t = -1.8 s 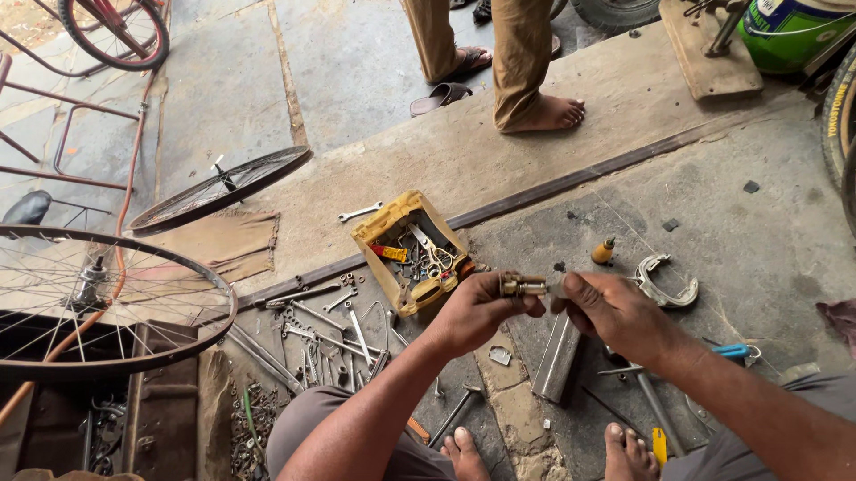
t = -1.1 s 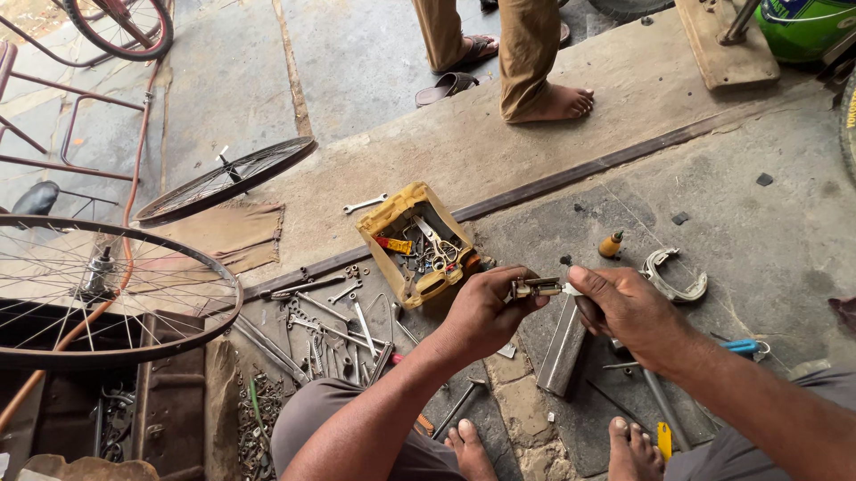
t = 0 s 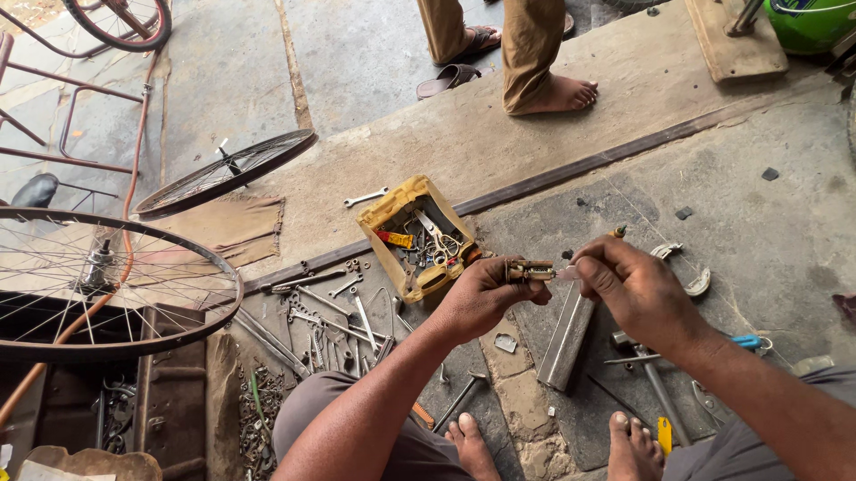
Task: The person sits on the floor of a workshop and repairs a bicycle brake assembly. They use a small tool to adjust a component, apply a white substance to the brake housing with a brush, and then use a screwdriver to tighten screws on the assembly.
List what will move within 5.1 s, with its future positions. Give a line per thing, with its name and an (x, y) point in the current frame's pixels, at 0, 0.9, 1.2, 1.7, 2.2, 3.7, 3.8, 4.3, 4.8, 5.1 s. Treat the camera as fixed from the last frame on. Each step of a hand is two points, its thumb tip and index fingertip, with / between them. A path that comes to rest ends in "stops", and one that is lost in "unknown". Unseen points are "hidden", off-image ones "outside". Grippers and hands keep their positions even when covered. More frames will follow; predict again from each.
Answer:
brass lock cylinder: (531, 271) (737, 363) (754, 366) stops
pink cloth rag: (847, 307) (847, 307) (847, 307) (847, 307) (847, 307) (600, 366) (595, 382) (604, 381) (598, 372) (617, 426)
left hand: (536, 286)/(545, 282) (570, 369)/(562, 347) (570, 374)/(563, 350) (510, 369)/(503, 347) (495, 367)/(492, 344) (571, 343)/(551, 268) (575, 360)/(560, 286) (564, 345)/(591, 376) (591, 363)/(575, 363) (600, 373)/(585, 363)
right hand: (582, 264)/(576, 274) (739, 363)/(734, 356) (703, 340)/(715, 325) (670, 299)/(686, 273) outside (575, 385)/(580, 325) (568, 393)/(569, 356) (601, 371)/(606, 337) (594, 375)/(592, 362) (661, 321)/(688, 303)

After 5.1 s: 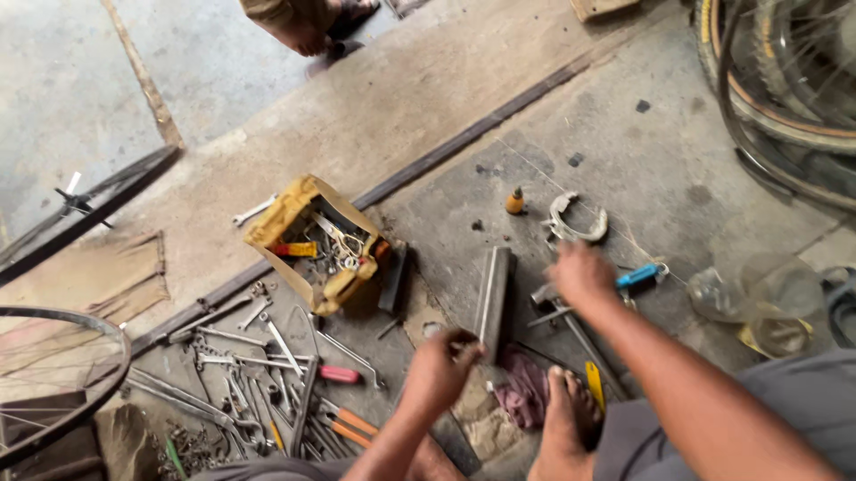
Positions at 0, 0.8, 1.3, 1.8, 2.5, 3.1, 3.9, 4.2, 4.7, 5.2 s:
horseshoe-shaped metal housing: (575, 219) (464, 331) (436, 350) (437, 385) (433, 445) (447, 444) (452, 448) (448, 442) (449, 397) (387, 322)
left hand: (483, 348)/(473, 340) (436, 315)/(433, 275) (373, 348)/(403, 293) (351, 324)/(421, 299) (353, 333)/(454, 342) (357, 371)/(439, 331) (366, 325)/(464, 362) (365, 324)/(469, 362) (377, 317)/(446, 320) (314, 285)/(375, 266)
right hand: (546, 276)/(565, 253) (481, 332)/(476, 308) (428, 408)/(423, 317) (439, 462)/(420, 368) outside/(425, 447) outside/(444, 442) outside/(443, 440) outside/(434, 430) (482, 479)/(441, 373) (501, 209)/(528, 170)

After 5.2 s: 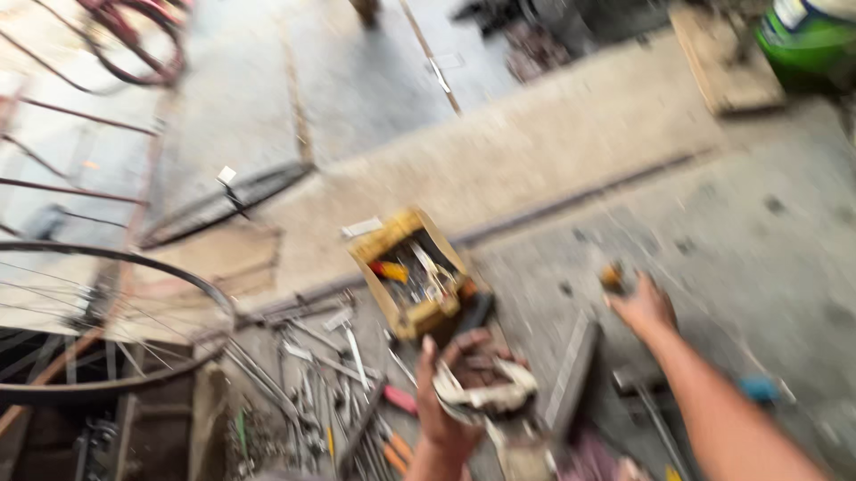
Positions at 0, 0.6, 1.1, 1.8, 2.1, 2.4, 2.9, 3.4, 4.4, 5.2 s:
horseshoe-shaped metal housing: (488, 398) (473, 356) (473, 405) (477, 448) (475, 451) (476, 451) (477, 455) (472, 457) (477, 447) (481, 446)
small amber oil bottle with nozzle: (611, 277) (583, 274) outside outside outside outside outside outside outside outside
left hand: (424, 340)/(484, 337) (416, 330)/(469, 324) (404, 347)/(474, 331) (400, 366)/(477, 353) (398, 369)/(477, 358) (399, 367)/(478, 356) (400, 371)/(478, 359) (396, 376)/(477, 362) (402, 370)/(475, 355) (406, 368)/(482, 353)
right hand: (603, 299)/(640, 266) (580, 284)/(594, 257) outside/(675, 430) outside/(615, 470) outside/(611, 477) outside outside/(609, 474) outside/(627, 461) outside/(617, 460) outside/(615, 467)

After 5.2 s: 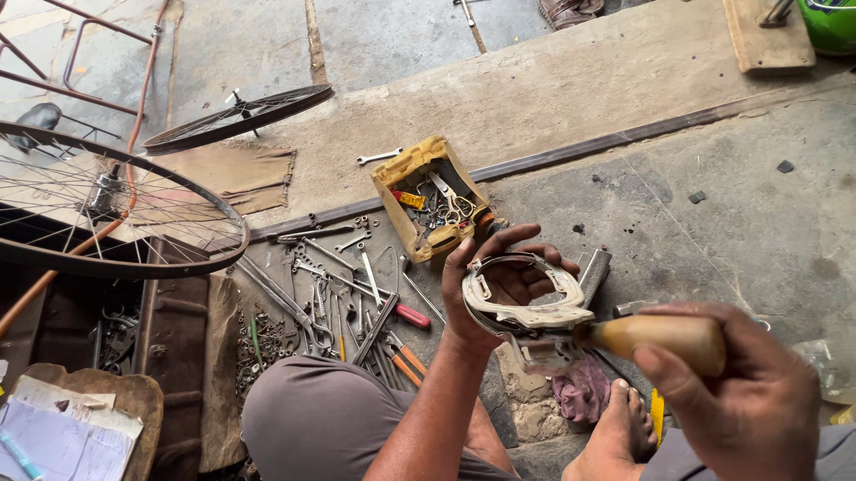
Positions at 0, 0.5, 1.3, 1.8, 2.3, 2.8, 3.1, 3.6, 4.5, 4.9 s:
horseshoe-shaped metal housing: (527, 307) (530, 308) (531, 309) (537, 305) (548, 294) (542, 294) (541, 294) (535, 293) (525, 295) (527, 298)
small amber oil bottle with nozzle: (655, 341) (645, 354) (639, 361) (672, 355) (623, 378) (620, 372) (620, 374) (656, 373) (654, 371) (641, 372)
left hand: (461, 237)/(537, 227) (463, 238)/(539, 228) (463, 238)/(538, 229) (471, 240)/(538, 230) (469, 246)/(522, 214) (463, 252)/(514, 209) (462, 253)/(512, 210) (456, 250)/(507, 208) (448, 250)/(504, 209) (449, 253)/(508, 212)
right hand: (646, 350)/(658, 321) (619, 363)/(643, 328) (616, 368)/(639, 332) (660, 364)/(676, 329) (607, 397)/(647, 348) (609, 385)/(637, 342) (606, 385)/(638, 344) (635, 382)/(674, 343) (632, 381)/(655, 341) (621, 383)/(640, 340)

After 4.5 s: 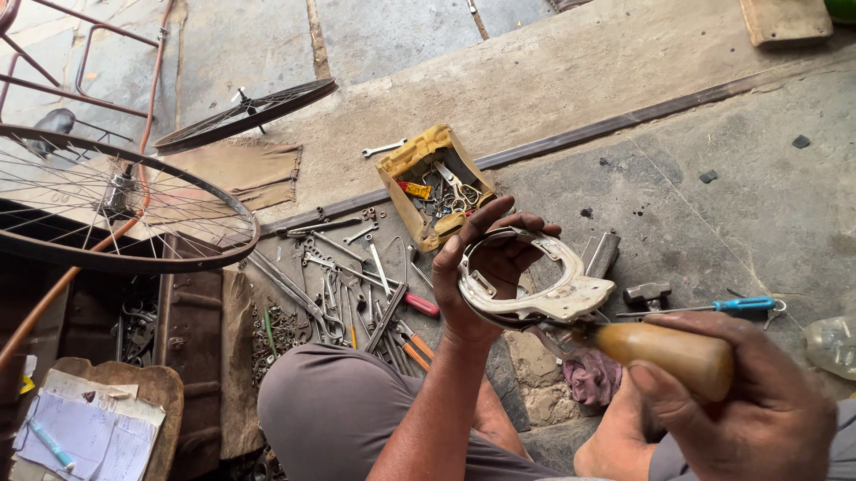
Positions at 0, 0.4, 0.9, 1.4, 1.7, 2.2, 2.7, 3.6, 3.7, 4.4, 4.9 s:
horseshoe-shaped metal housing: (530, 283) (531, 286) (529, 291) (530, 293) (528, 293) (531, 294) (513, 281) (548, 281) (550, 283) (567, 287) (554, 304)
small amber oil bottle with nozzle: (662, 355) (652, 357) (663, 354) (668, 342) (676, 329) (683, 298) (771, 249) (693, 269) (709, 264) stops
left hand: (451, 240)/(507, 197) (452, 243)/(510, 200) (456, 237)/(519, 204) (458, 238)/(521, 204) (456, 239)/(522, 204) (459, 239)/(525, 206) (448, 236)/(511, 207) (493, 229)/(547, 217) (497, 228)/(552, 216) (548, 265)/(541, 209) (489, 222)/(554, 225)
right hand: (639, 366)/(663, 325) (629, 368)/(648, 325) (633, 365)/(656, 326) (641, 354)/(666, 318) (657, 338)/(677, 307) (658, 308)/(683, 280) (754, 273)/(755, 270) (707, 264)/(746, 238) (711, 223)/(747, 203) (571, 349)/(576, 278) (556, 378)/(563, 311)

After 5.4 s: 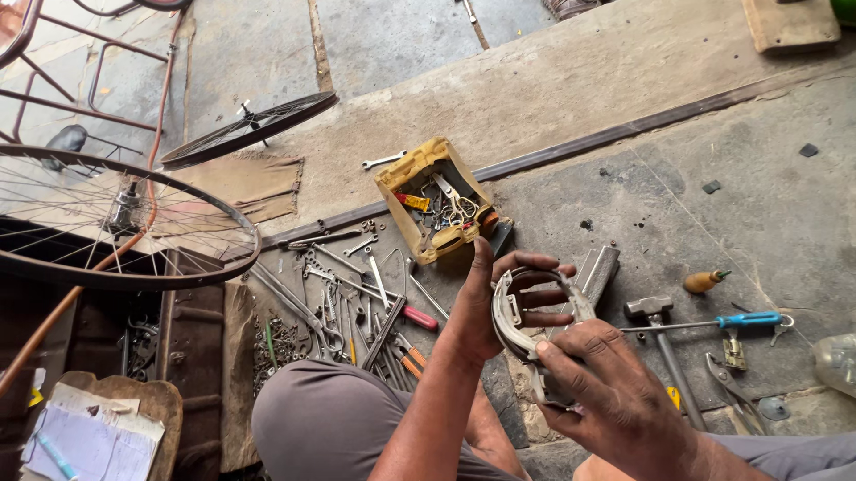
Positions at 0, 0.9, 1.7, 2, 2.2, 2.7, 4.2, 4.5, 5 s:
horseshoe-shaped metal housing: (539, 327) (575, 330) (587, 341) (579, 329) (578, 333) (592, 342) (597, 368) (581, 344) (587, 343)
left hand: (474, 237)/(551, 259) (523, 279)/(561, 303) (546, 296)/(568, 333) (521, 276)/(552, 316) (522, 276)/(554, 313) (551, 301)/(583, 283) (565, 304)/(589, 299) (535, 275)/(565, 286) (540, 278)/(573, 305)
right hand: (539, 409)/(537, 348) (607, 302)/(590, 298) (596, 300)/(605, 301) (607, 306)/(587, 282) (612, 299)/(589, 278) (604, 291)/(593, 284) (589, 314)/(591, 281) (589, 309)/(586, 278) (593, 286)/(592, 301)

